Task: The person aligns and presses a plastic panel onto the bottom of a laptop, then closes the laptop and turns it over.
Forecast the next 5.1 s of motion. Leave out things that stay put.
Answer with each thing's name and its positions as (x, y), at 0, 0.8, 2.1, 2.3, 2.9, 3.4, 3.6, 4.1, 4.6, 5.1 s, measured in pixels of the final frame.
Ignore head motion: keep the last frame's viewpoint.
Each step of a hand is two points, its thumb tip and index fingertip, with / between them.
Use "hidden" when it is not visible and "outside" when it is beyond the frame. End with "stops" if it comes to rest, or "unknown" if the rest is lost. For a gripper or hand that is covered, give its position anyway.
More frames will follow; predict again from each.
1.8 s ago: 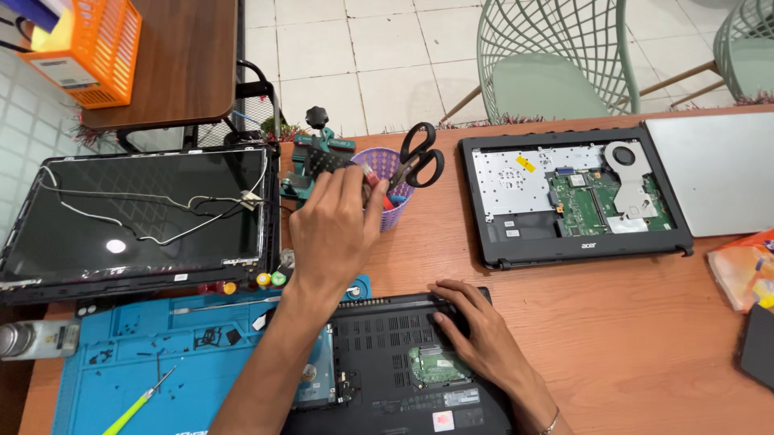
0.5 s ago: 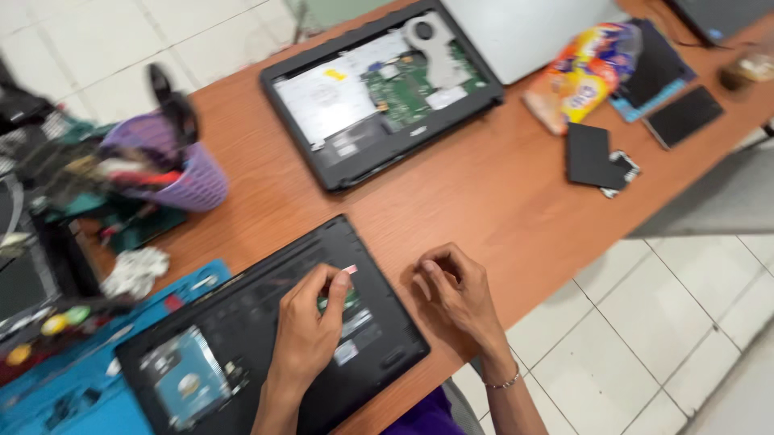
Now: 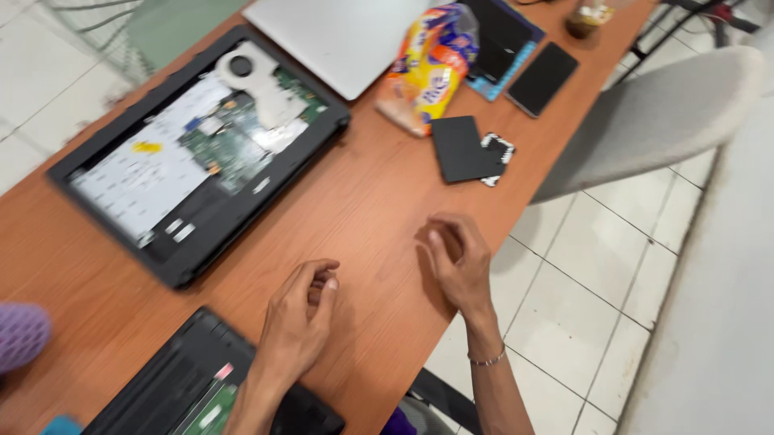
small black vented cover panel: (497, 157) (491, 167) (376, 273) (373, 270) (324, 318) (201, 399) (159, 426) (158, 431) outside outside
L-shaped black plastic cover panel: (462, 150) (454, 159) (303, 288) (304, 292) (289, 296) stops
left hand: (333, 282)/(334, 266) (436, 173)/(422, 154) (274, 327)/(273, 316) (272, 329)/(270, 325) (262, 348)/(287, 360) outside outside outside outside outside
right hand: (434, 232)/(434, 218) (478, 198)/(507, 135) (392, 313)/(364, 234) (386, 309)/(356, 236) (338, 323)/(321, 310) (254, 371)/(225, 366) (212, 355)/(200, 345) (172, 415)/(162, 389) (179, 420)/(169, 415) (180, 414)/(170, 404)

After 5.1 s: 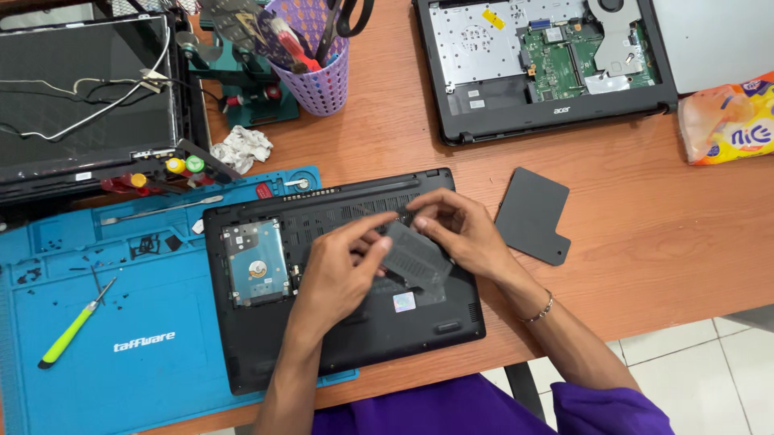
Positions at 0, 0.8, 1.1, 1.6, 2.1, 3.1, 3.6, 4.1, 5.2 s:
small black vented cover panel: (415, 256) (393, 246) stops
left hand: (387, 241)/(394, 217) (362, 245)/(363, 220) (365, 248)/(363, 227) (363, 249)/(363, 234) (364, 250)/(363, 236) (379, 284)/(367, 237) (379, 283)/(363, 238) (378, 281)/(366, 243) (374, 281)/(369, 245)
right hand: (416, 223)/(409, 210) (425, 237)/(419, 221) (428, 237)/(422, 224) (426, 240)/(421, 224) (426, 271)/(416, 228) (424, 275)/(417, 229) (425, 275)/(420, 230) stops

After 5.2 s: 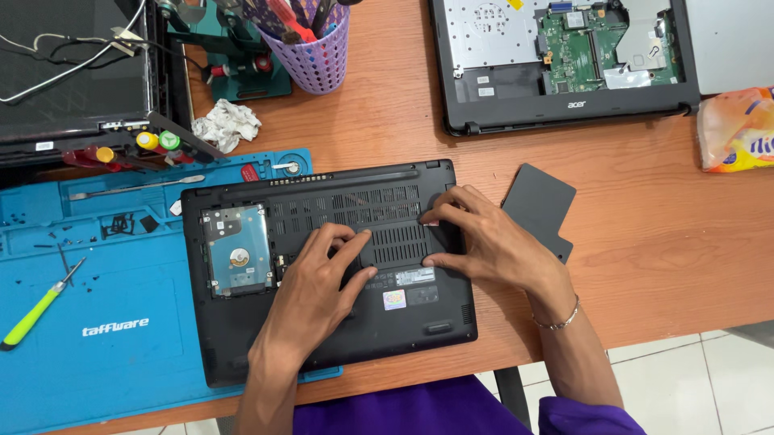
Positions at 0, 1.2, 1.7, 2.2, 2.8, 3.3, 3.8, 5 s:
left hand: (373, 275)/(369, 236) (404, 271)/(407, 248) (408, 280)/(427, 256) (401, 284)/(424, 261) (352, 298)/(377, 268) (334, 304)/(364, 271) (339, 294)/(365, 270) (409, 313)/(404, 257)
right hand: (429, 268)/(427, 225) (435, 258)/(428, 224) (435, 255)/(429, 224) (437, 257)/(431, 223) (432, 257)/(429, 220) (431, 257)/(428, 221) (430, 258)/(428, 221) (438, 261)/(443, 211)

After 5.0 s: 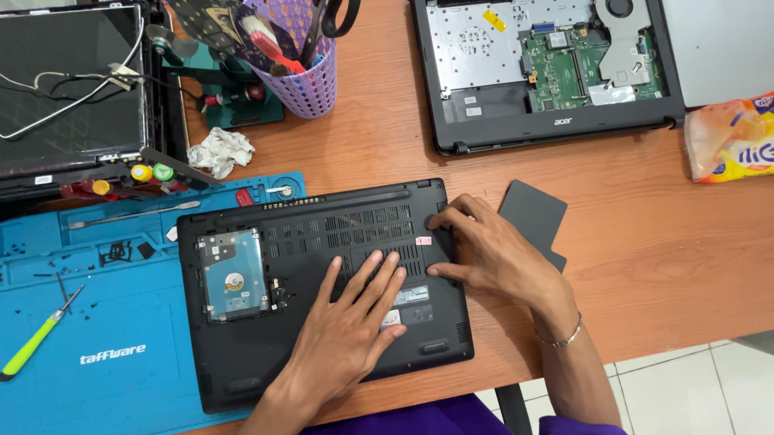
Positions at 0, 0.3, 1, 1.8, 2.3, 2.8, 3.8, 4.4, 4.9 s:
L-shaped black plastic cover panel: (533, 220) (533, 220) (533, 220) (533, 220) (533, 220) (533, 220) (532, 225) (515, 216) (402, 239)
left hand: (405, 330)/(399, 274) (426, 298)/(421, 242) (351, 331)/(346, 277) (360, 335)/(356, 282) (377, 326)/(371, 273) (416, 295)/(408, 240) (488, 240)/(486, 218) (481, 235)/(473, 207) (358, 227)/(366, 207)
right hand: (432, 277)/(436, 228) (430, 277)/(437, 216) (375, 329)/(370, 263) (387, 322)/(388, 263) (400, 310)/(414, 247) (442, 278)/(457, 235) (539, 282)/(577, 229) (518, 278)/(556, 218) (455, 250)/(463, 198)

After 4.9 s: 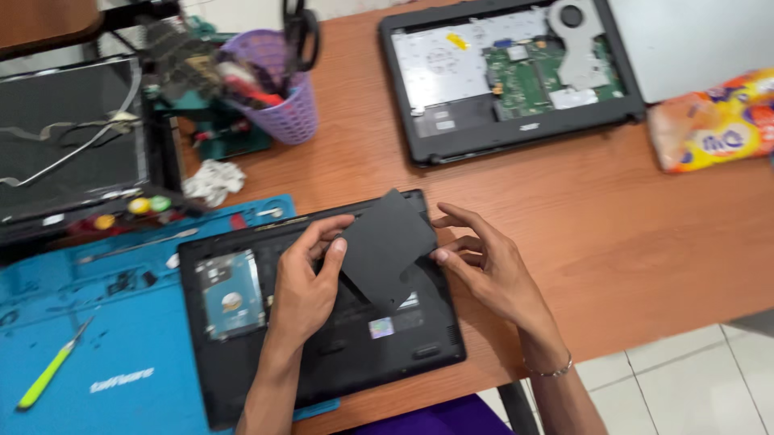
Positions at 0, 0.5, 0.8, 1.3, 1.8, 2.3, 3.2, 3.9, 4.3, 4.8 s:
L-shaped black plastic cover panel: (386, 248) (316, 278) (294, 284) (280, 284) (276, 282) (282, 281) (273, 295) (271, 289) stops
left hand: (344, 240)/(351, 221) (266, 278)/(264, 251) (279, 365)/(228, 279) (262, 358)/(228, 304) (253, 350)/(233, 313) (250, 342)/(228, 306) (221, 309)/(219, 281) (220, 298)/(221, 277) (208, 301)/(200, 280) (246, 348)/(236, 307)
right hand: (438, 253)/(441, 205) (345, 273)/(331, 224) (319, 277)/(308, 232) (305, 277)/(291, 236) (309, 282)/(292, 237) (309, 262)/(292, 230) (280, 262)/(261, 233) (305, 329)/(292, 284) stops

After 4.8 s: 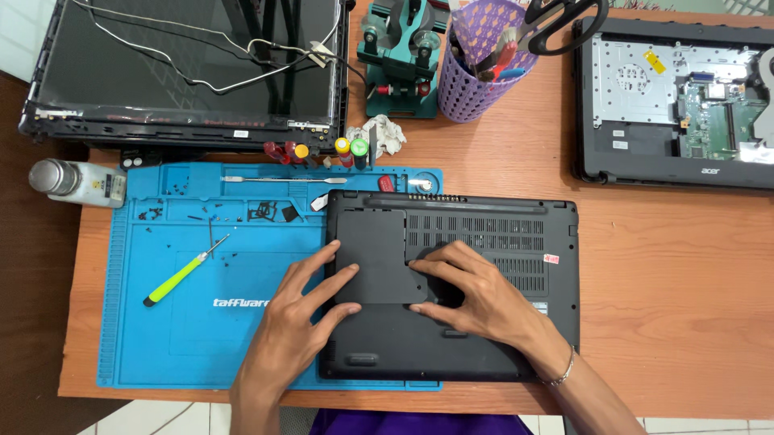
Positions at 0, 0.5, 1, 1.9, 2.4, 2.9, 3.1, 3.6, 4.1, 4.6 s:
left hand: (356, 313)/(356, 269) (355, 308)/(354, 270) (353, 312)/(346, 275) (352, 311)/(349, 279) (351, 311)/(350, 279) (350, 312)/(350, 280) (352, 312)/(349, 280) (352, 311)/(348, 280) (361, 279)/(346, 240) (347, 269)/(343, 241)
right hand: (418, 312)/(413, 264) (415, 313)/(412, 265) (418, 314)/(413, 265) (412, 318)/(406, 269) (414, 315)/(408, 268) (414, 315)/(405, 267) (415, 313)/(402, 261) (414, 314)/(397, 260) (409, 315)/(397, 264) (408, 316)/(401, 266)

